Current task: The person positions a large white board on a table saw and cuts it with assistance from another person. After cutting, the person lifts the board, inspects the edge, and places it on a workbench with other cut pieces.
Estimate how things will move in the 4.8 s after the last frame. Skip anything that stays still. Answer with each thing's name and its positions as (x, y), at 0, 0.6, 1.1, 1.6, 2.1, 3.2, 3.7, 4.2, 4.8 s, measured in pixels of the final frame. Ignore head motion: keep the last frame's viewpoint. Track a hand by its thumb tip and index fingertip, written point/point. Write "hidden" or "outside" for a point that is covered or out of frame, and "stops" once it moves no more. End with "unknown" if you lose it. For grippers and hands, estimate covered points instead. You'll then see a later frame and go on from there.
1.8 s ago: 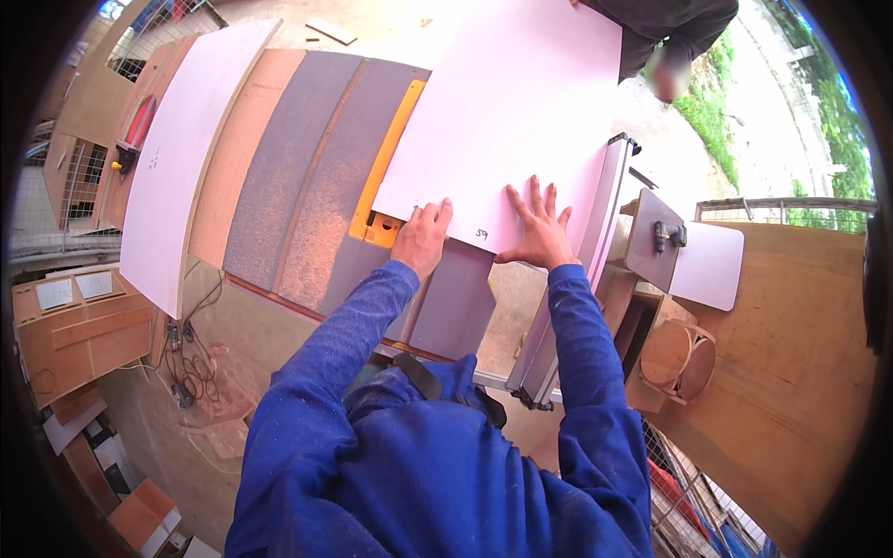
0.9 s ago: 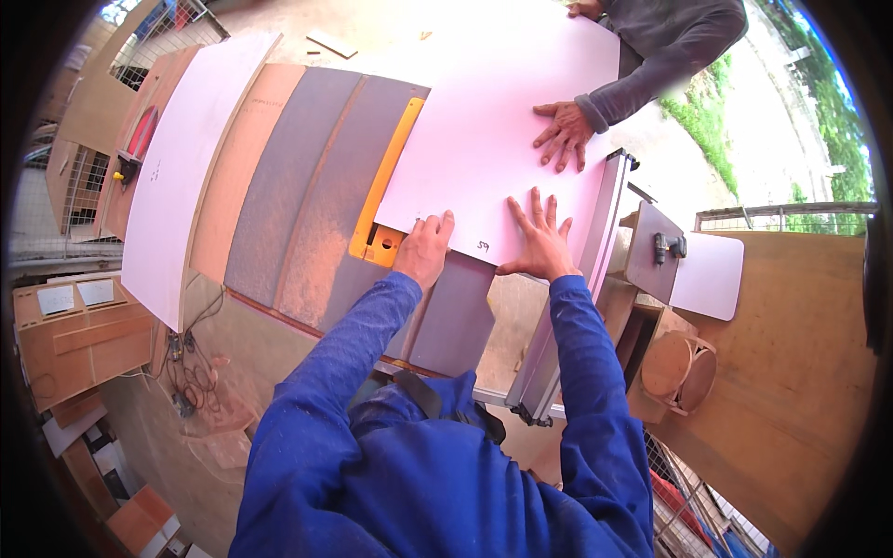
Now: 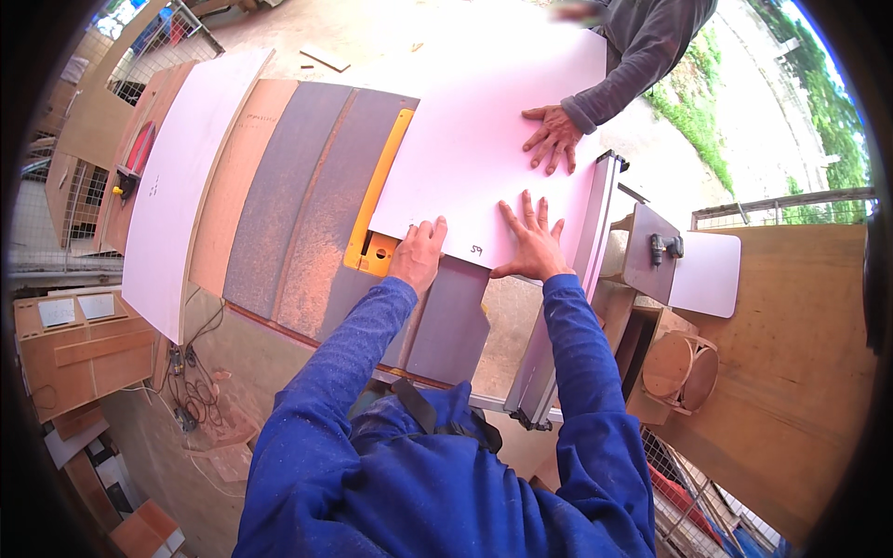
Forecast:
white board marked 59: (497, 134) (493, 126) (493, 112) (496, 98) (503, 89) (505, 71) (512, 82) (679, 188) (679, 188)
left hand: (434, 250)/(441, 218) (436, 247)/(442, 215) (437, 242)/(443, 211) (439, 233)/(446, 203) (442, 224)/(448, 194) (455, 174)/(461, 159) (481, 210)/(479, 175) (428, 352)/(437, 307) (373, 375)/(376, 367)
right hand: (497, 282)/(503, 203) (498, 278)/(504, 200) (500, 274)/(506, 196) (504, 265)/(508, 187) unknown

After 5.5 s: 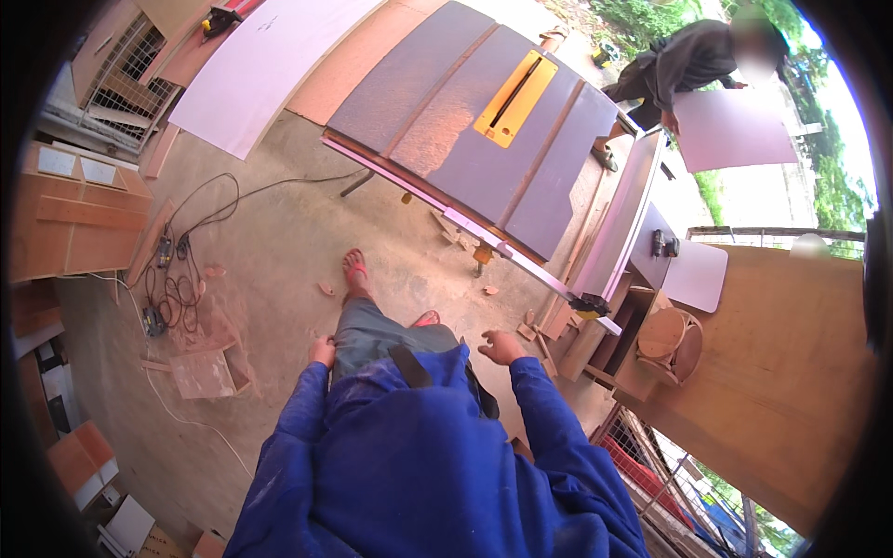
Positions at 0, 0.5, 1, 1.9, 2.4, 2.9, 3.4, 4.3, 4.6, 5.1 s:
white board marked 57: (279, 49) (279, 49) (279, 49) (289, 55) (289, 57) (292, 53) (284, 62) (254, 55) stops
left hand: (332, 341)/(331, 337) (250, 273)/(248, 280) (195, 199)/(197, 206) (199, 113)/(205, 105) (200, 111)/(204, 107) (203, 116)/(206, 111) (192, 124)/(198, 122) (179, 119)/(187, 119) stops
right hand: (479, 350)/(483, 337) (374, 251)/(384, 239) (313, 127)/(321, 135) (278, 157)/(303, 149) (265, 178)/(284, 167) (278, 179)/(301, 169) (269, 182)/(286, 177) (185, 133)/(197, 133) stops

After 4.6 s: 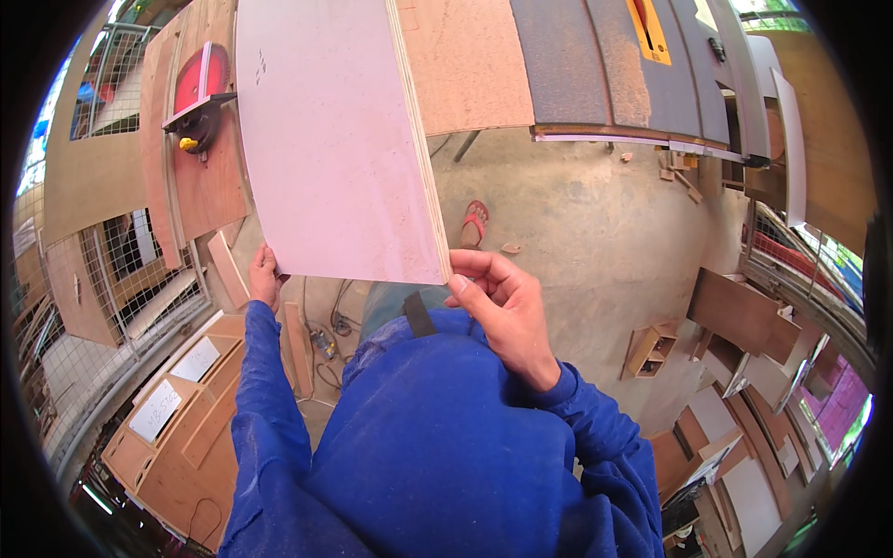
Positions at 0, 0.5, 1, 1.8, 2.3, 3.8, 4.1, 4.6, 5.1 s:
white board marked 57: (325, 109) (325, 107) (304, 109) (276, 94) (246, 105) (212, 124) (238, 109) (241, 102) (335, 58)
left hand: (269, 247)/(274, 238) (267, 247)/(273, 237) (265, 245)/(273, 234) (266, 241)/(274, 231) (273, 239)/(282, 227) (288, 228)/(298, 217) (293, 229)/(303, 215) (307, 224)/(318, 213) (314, 225)/(319, 213)
right hand: (453, 280)/(447, 257) (451, 281)/(445, 257) (423, 312)/(416, 274) (389, 336)/(374, 276) (322, 359)/(285, 304) (258, 372)/(215, 330) (290, 349)/(251, 303) (277, 352)/(244, 290) (524, 181)/(529, 156)

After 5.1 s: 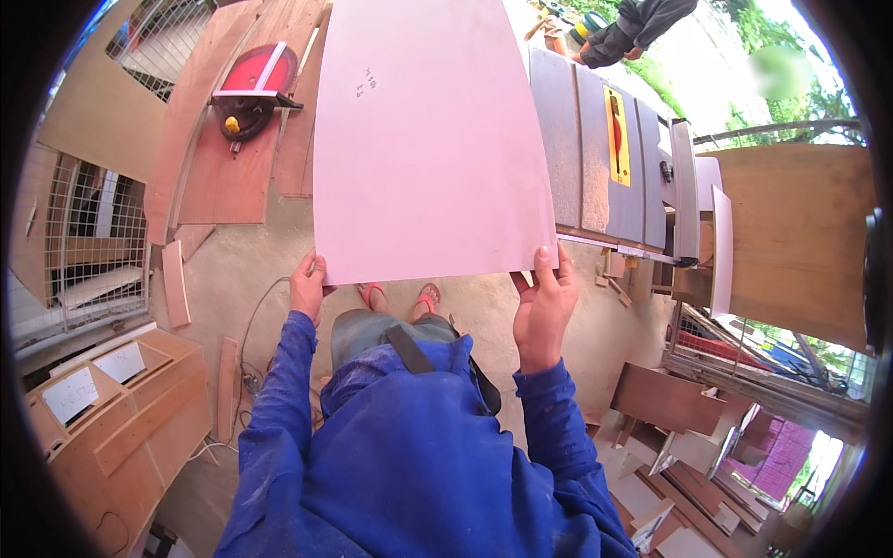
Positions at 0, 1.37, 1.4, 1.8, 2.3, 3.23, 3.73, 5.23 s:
white board marked 57: (423, 119) (489, 159) (493, 160) (563, 178) (580, 227) (533, 293) (512, 269) (591, 358)
left hand: (320, 255)/(322, 248) (494, 318)/(464, 248) (507, 319)/(477, 248) (581, 294)/(556, 237) (570, 138)/(518, 144) outside/(354, 29) (365, 93)/(322, 93) (503, 473)/(493, 474)
right hand: (547, 247)/(546, 234) (524, 272)/(503, 277) (524, 272)/(500, 278) (568, 273)/(529, 271) (603, 332)/(580, 328) (584, 434)/(567, 428) (581, 409)/(565, 407) (673, 261)/(671, 261)

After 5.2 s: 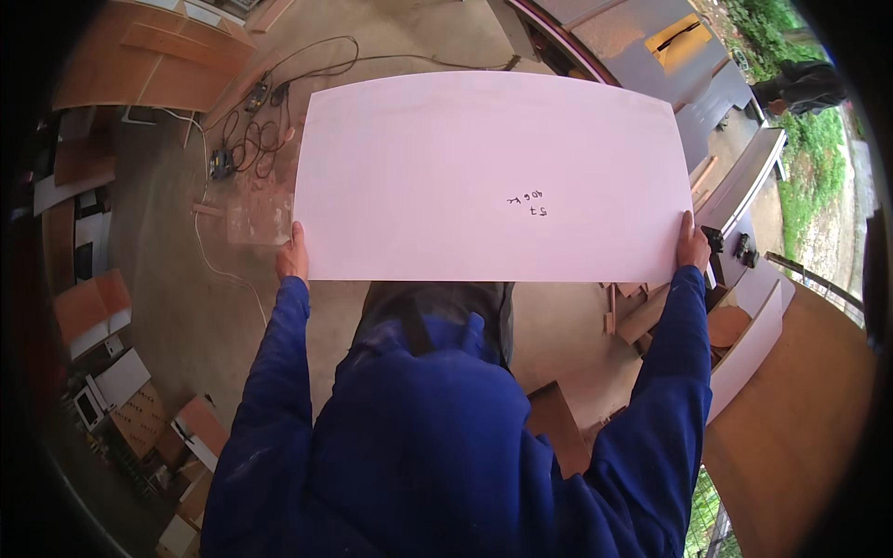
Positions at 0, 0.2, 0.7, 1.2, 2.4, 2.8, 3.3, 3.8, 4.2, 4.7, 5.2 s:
white board marked 57: (491, 179) (519, 194) (518, 200) (520, 180) (552, 232) (554, 243) (557, 258) (564, 258) (564, 255) (565, 249) (570, 233)
left hand: (294, 212)/(297, 232) (316, 259)/(328, 272) (328, 271)/(339, 282) (360, 275)/(373, 281) (387, 216)/(393, 199) (397, 245)/(407, 231) (392, 266)/(397, 277) (389, 279)/(398, 289) (391, 283)/(396, 290) (423, 253)/(427, 266) (426, 249)/(419, 257)
right hand: (687, 212)/(687, 232) (682, 233)/(695, 231) (622, 267)/(624, 266) (640, 225)/(635, 224) (565, 336)/(548, 331) (572, 346)/(553, 343) (586, 359)/(569, 361) (593, 364)/(579, 365) (595, 365)/(581, 366) (589, 360)/(573, 360) (594, 317)/(615, 322)

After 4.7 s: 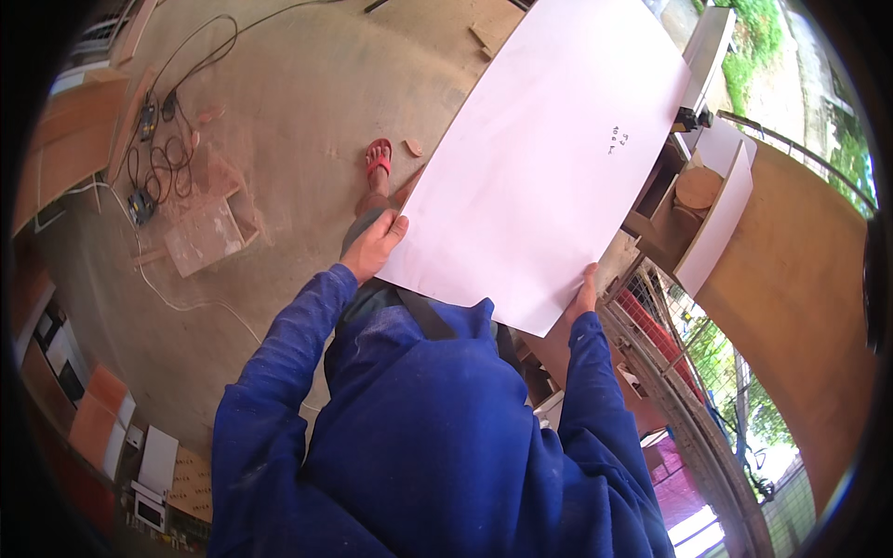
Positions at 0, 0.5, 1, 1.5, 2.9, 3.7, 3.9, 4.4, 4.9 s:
white board marked 57: (544, 160) (545, 143) (556, 125) (563, 111) (568, 100) (568, 96) (568, 95) (571, 89) (571, 86)
left hand: (403, 216)/(407, 225) (403, 209)/(394, 218) (406, 199)/(395, 203) (413, 177)/(399, 184) (434, 156)/(416, 162) (439, 148)/(419, 158) (440, 148)/(420, 160) (442, 142)/(419, 152) (444, 138)/(417, 140)
right hand: (594, 262)/(574, 263) (589, 220)/(609, 219) (582, 50)/(615, 38) (593, 44)/(625, 36) unknown

